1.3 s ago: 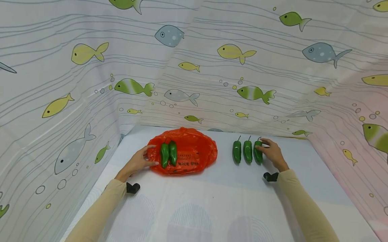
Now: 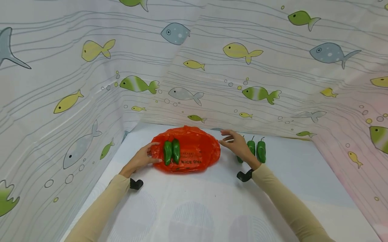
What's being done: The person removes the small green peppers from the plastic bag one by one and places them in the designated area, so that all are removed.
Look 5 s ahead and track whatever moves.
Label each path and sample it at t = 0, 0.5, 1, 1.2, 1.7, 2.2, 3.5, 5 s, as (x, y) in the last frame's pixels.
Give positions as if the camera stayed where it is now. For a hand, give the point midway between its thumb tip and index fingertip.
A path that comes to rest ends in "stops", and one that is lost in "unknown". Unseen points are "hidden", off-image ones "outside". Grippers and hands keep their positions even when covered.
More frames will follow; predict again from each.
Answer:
small green pepper: (176, 151) (176, 151) (176, 151) (176, 151) (176, 151) (176, 152) (177, 153) (187, 151)
right hand: (217, 137) (199, 139) (185, 143) (180, 143) (174, 144) (171, 143) (171, 145) (181, 140)

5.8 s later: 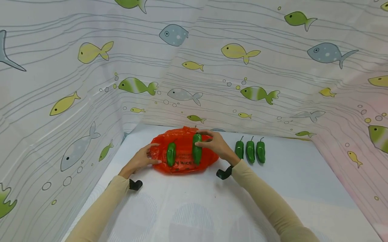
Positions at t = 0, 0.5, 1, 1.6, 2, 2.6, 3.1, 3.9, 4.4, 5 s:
small green pepper: (197, 149) (203, 148) (215, 148) (232, 148) (243, 150) (260, 151) (269, 153) stops
right hand: (193, 139) (200, 138) (212, 138) (229, 138) (241, 139) (257, 141) (266, 142) (269, 143) (269, 144) (264, 137)

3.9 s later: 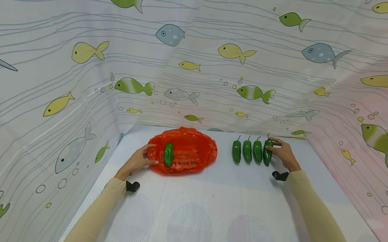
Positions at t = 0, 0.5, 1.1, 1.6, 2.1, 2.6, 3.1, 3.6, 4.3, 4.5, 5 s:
right hand: (265, 143) (265, 144) (260, 137) (234, 135) (210, 136) (185, 145) (170, 149) (162, 149) stops

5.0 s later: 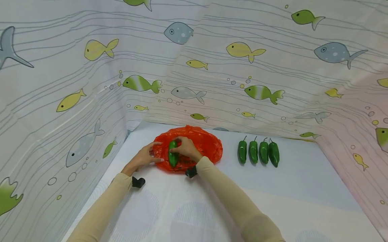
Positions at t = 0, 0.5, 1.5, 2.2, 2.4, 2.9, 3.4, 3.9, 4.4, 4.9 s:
small green pepper: (173, 154) (175, 153) (188, 153) (206, 149) (212, 148) (225, 146) (240, 147) (253, 147) (268, 149) (280, 152)
right hand: (167, 146) (169, 146) (181, 144) (200, 141) (206, 140) (221, 138) (236, 137) (251, 138) (266, 140) (278, 142)

